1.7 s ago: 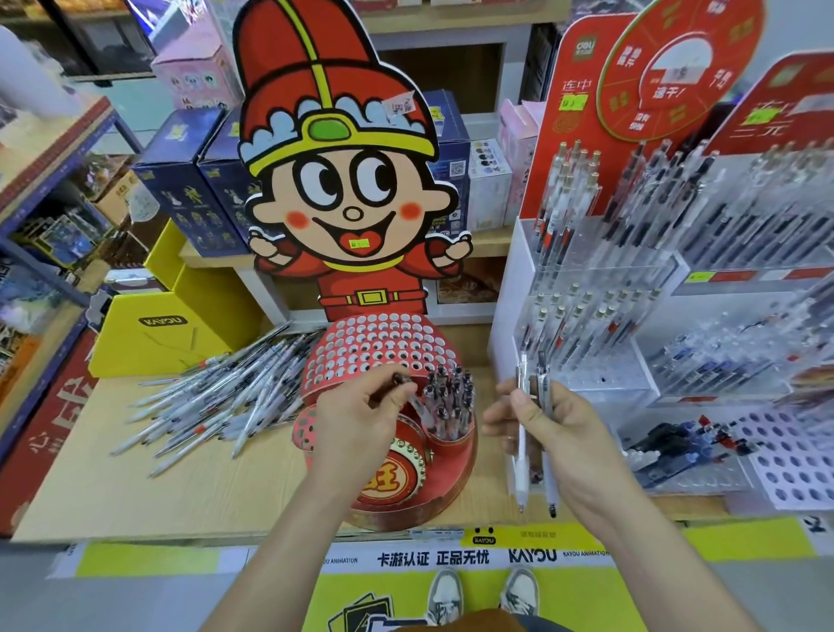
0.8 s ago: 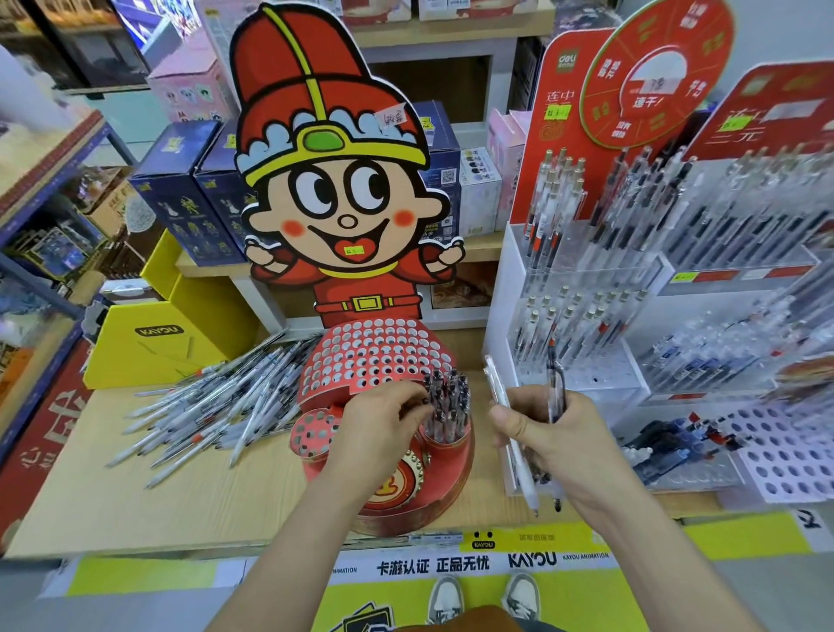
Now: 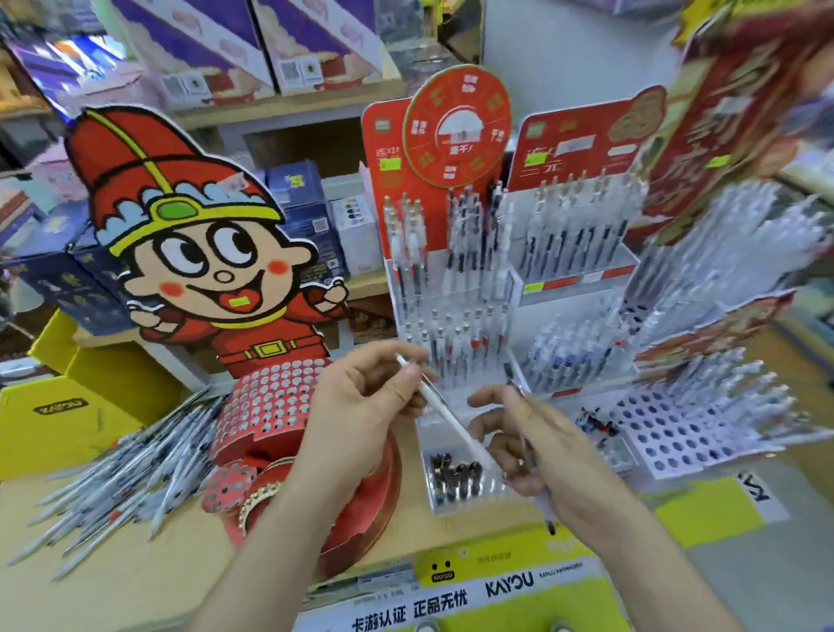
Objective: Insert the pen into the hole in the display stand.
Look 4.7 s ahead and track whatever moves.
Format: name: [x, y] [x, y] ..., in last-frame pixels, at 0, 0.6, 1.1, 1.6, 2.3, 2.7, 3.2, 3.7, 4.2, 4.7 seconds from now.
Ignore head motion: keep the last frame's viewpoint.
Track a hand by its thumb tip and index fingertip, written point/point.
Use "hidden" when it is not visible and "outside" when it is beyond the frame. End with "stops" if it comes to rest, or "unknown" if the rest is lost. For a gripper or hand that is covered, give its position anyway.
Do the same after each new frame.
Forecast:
white pen: [451, 420] [735, 374] [730, 397] [737, 403] hidden hidden hidden hidden hidden hidden
clear gel pen: [526, 440] outside outside outside [784, 406] [620, 393] [442, 361] [473, 340] [469, 341] [446, 349]
grey-grip gel pen: [533, 456] outside outside [824, 440] [783, 451] [656, 418] [519, 382] [556, 380] [545, 328] [515, 347]
left hand: [416, 371]/[427, 361] [743, 363]/[744, 356] [737, 392]/[728, 378] [747, 399]/[734, 395] [781, 387]/[777, 382] [613, 377]/[632, 369] [437, 349]/[447, 336] [464, 339]/[465, 330] [466, 332]/[466, 318] [401, 367]/[413, 353]
right hand: [490, 393]/[465, 409] outside outside outside [802, 424]/[780, 410] [640, 422]/[638, 406] [505, 400]/[504, 389] [547, 366]/[571, 315] [546, 331]/[538, 304] [531, 322]/[527, 280]

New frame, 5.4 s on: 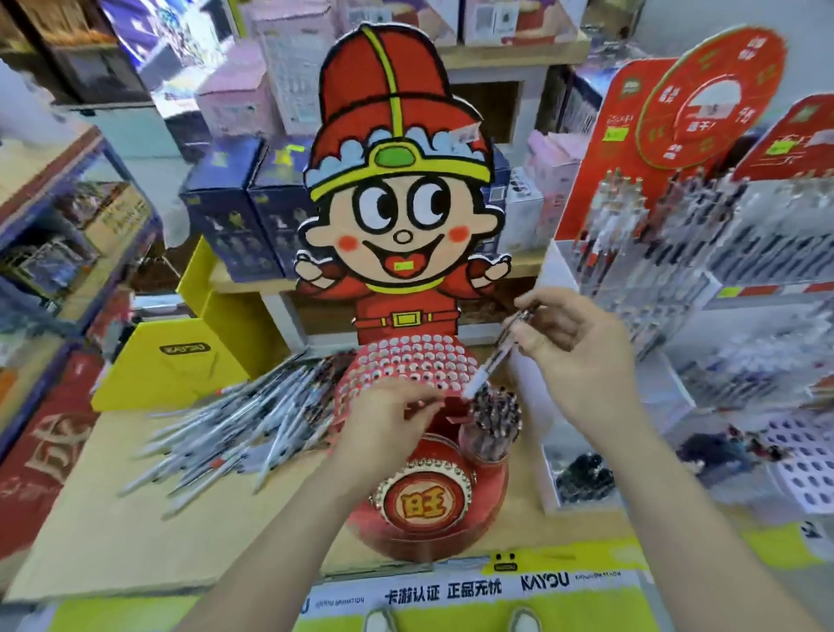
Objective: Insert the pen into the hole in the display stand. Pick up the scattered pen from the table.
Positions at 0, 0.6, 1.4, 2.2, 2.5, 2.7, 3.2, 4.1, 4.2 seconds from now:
grey-grip gel pen: [495, 357] [401, 386] [375, 431] [380, 432] [383, 440] stops
left hand: [437, 402]/[443, 391] [359, 400]/[373, 389] [344, 424]/[362, 413] [273, 446]/[298, 435] [237, 448]/[250, 434] [264, 442]/[262, 420] [267, 442]/[284, 411] [177, 466]/[209, 444] [188, 473]/[206, 457]
right hand: [514, 327]/[514, 309] [399, 363]/[392, 349] [362, 415]/[358, 404] [341, 430]/[352, 388] [260, 440]/[260, 413] [278, 462]/[276, 444] [291, 412]/[313, 411] [278, 481]/[272, 473] [262, 468]/[261, 470]

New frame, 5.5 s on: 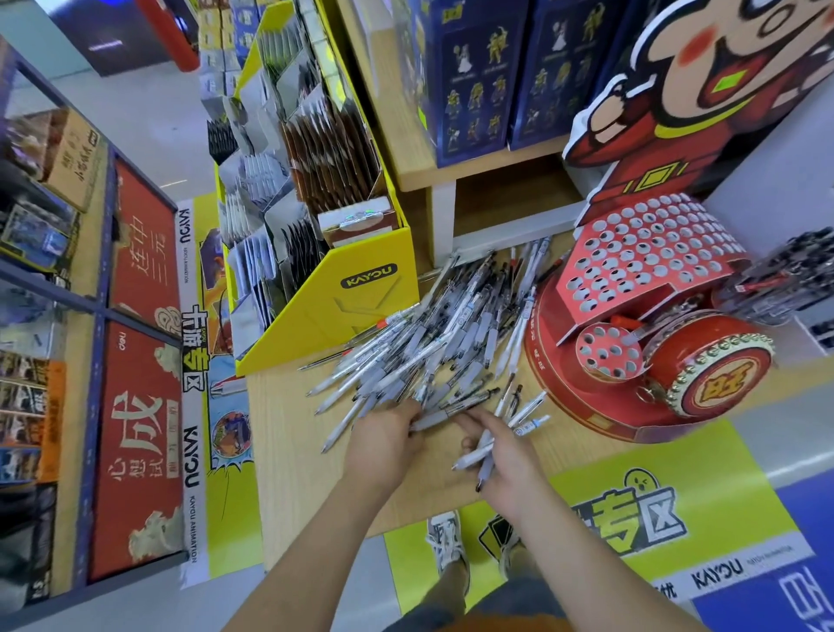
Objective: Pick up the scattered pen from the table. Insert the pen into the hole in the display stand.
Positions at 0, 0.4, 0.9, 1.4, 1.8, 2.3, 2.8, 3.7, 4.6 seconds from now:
bunch of gel pens: [500, 437] [480, 431] [514, 425] [518, 414] [571, 378] [805, 387] outside outside outside
grey-grip gel pen: hidden hidden [452, 404] [422, 396] [445, 331] [616, 286] outside [786, 218] [787, 224]
grey-grip gel pen: hidden hidden [438, 401] [408, 400] [430, 334] [595, 249] outside [725, 154] [771, 173]
white pen: hidden hidden hidden hidden hidden [713, 363] outside outside outside
left hand: [414, 429]/[418, 412] [433, 453]/[437, 441] [426, 420]/[419, 414] [440, 421]/[434, 442] [492, 352]/[490, 376] [682, 249]/[691, 290] outside [756, 162]/[767, 154] [797, 217]/[770, 208]
right hand: [471, 411]/[463, 412] [459, 397]/[451, 421] [481, 403]/[486, 430] [476, 398]/[482, 409] [512, 384]/[507, 388] [717, 370]/[673, 379] outside outside outside

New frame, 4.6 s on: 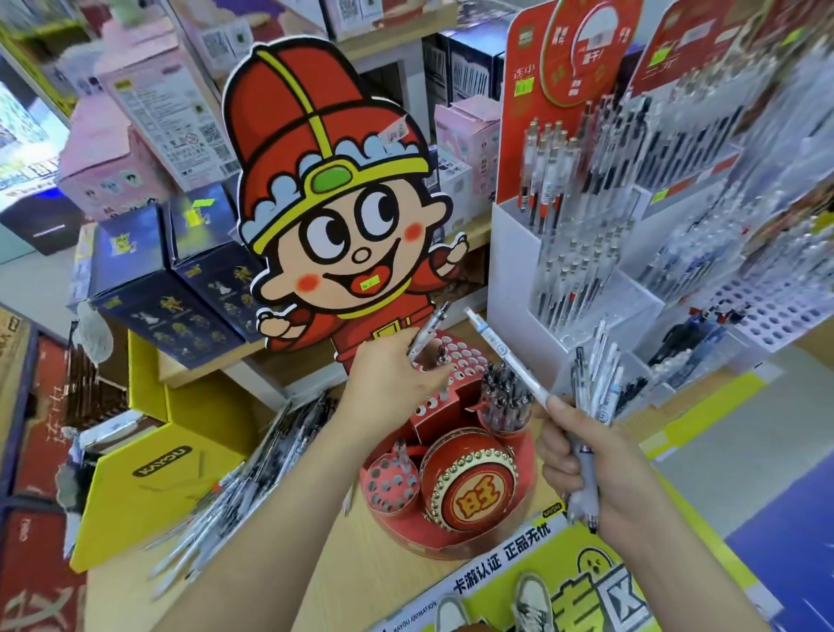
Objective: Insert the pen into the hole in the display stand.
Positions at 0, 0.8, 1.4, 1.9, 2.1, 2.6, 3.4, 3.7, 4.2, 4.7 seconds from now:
bunch of gel pens: [593, 410] [528, 408] [484, 396] [524, 402] [549, 406] [552, 415] [530, 414] [543, 426] [755, 373] outside
grey-grip gel pen: [425, 335] [341, 319] [334, 331] [389, 359] [406, 359] [420, 375] [420, 373] hidden hidden hidden
white pen: [508, 358] [435, 368] [426, 385] [479, 384] [508, 384] [507, 395] [472, 398] [472, 416] [698, 363] outside
left hand: [451, 364]/[433, 359] [405, 332]/[404, 335] [390, 330]/[391, 333] [388, 339]/[393, 325] [409, 345]/[408, 330] [432, 378]/[425, 377] [427, 381]/[416, 338] [444, 341]/[459, 328] [680, 295]/[674, 293] outside
right hand: [553, 415]/[531, 423] [474, 416]/[464, 424] [427, 414]/[430, 400] [474, 411]/[465, 410] [509, 413]/[496, 406] [497, 419]/[495, 417] [474, 418]/[475, 423] [481, 437]/[481, 443] [712, 346]/[712, 388] outside

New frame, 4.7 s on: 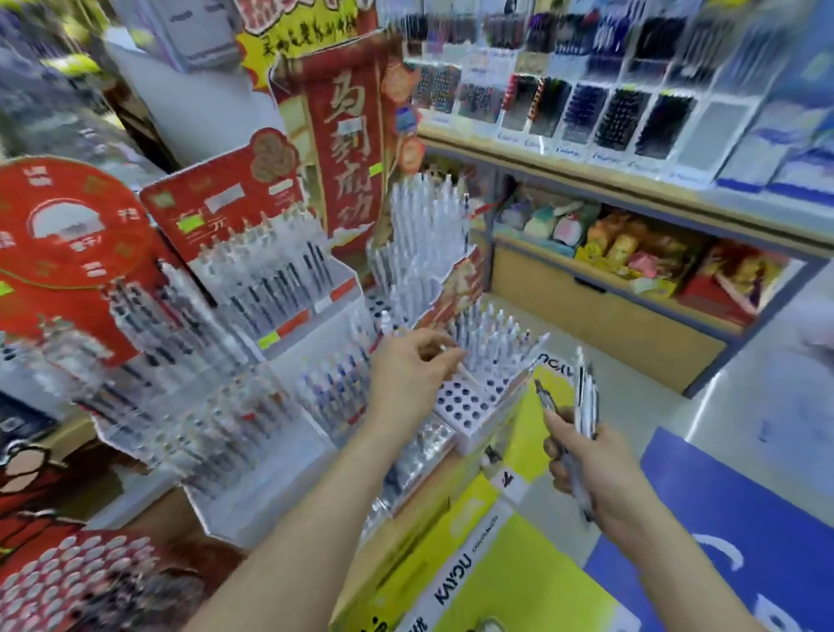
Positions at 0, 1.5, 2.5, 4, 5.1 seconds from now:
bunch of gel pens: [581, 424] [576, 392] [571, 408] [619, 418] [589, 412]
white pen: hidden [553, 361] [534, 368] [505, 352] hidden
white pen with blue label: hidden [534, 375] [517, 375] [556, 392] [519, 375]
left hand: [461, 346]/[462, 350] [537, 355]/[536, 358] [507, 333]/[503, 337] [502, 345]/[496, 335] [482, 321]/[489, 316]
right hand: [542, 412]/[555, 425] [544, 394]/[539, 388] [535, 401]/[521, 409] [572, 417]/[576, 418] [544, 408]/[544, 394]

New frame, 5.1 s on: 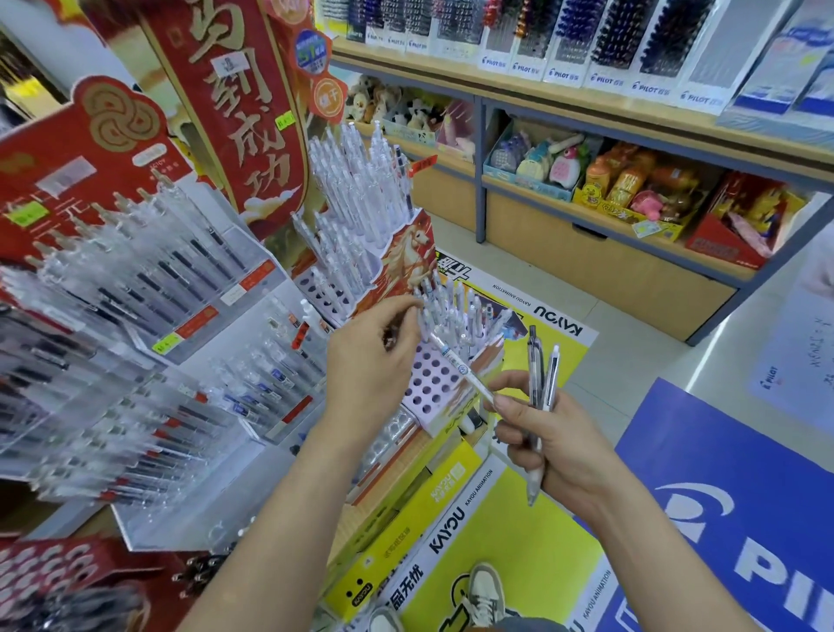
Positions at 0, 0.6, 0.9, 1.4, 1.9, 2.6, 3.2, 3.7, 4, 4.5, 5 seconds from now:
bunch of gel pens: [540, 410] [488, 399] [470, 374] [560, 392] [558, 390] [536, 399] hidden hidden hidden hidden hidden
white pen with blue label: [461, 369] [462, 364] [436, 348] [432, 342] [445, 344] [451, 360] hidden hidden hidden hidden hidden
white pen: hidden hidden hidden hidden hidden hidden [389, 383] [309, 431] [404, 354] [437, 348] [444, 354]
grey-grip gel pen: hidden hidden hidden hidden hidden hidden [438, 425] [449, 472] [536, 436] [540, 404] [518, 387]
left hand: [413, 309]/[423, 301] [492, 375]/[490, 338] [438, 344]/[436, 314] [431, 325]/[427, 308] [443, 333]/[439, 317] [456, 349]/[448, 348] [362, 336]/[365, 346] [270, 365]/[265, 385] [400, 322]/[398, 328] [438, 325]/[432, 319] [443, 344]/[426, 357]
right hand: [489, 406]/[489, 390] [462, 396]/[444, 389] [460, 362]/[460, 395] [554, 372]/[529, 373] [554, 374]/[529, 372] [526, 386]/[517, 345] [421, 400]/[390, 419] [427, 453]/[402, 466] [522, 415]/[495, 421] [527, 385]/[502, 392] [504, 373]/[482, 368]

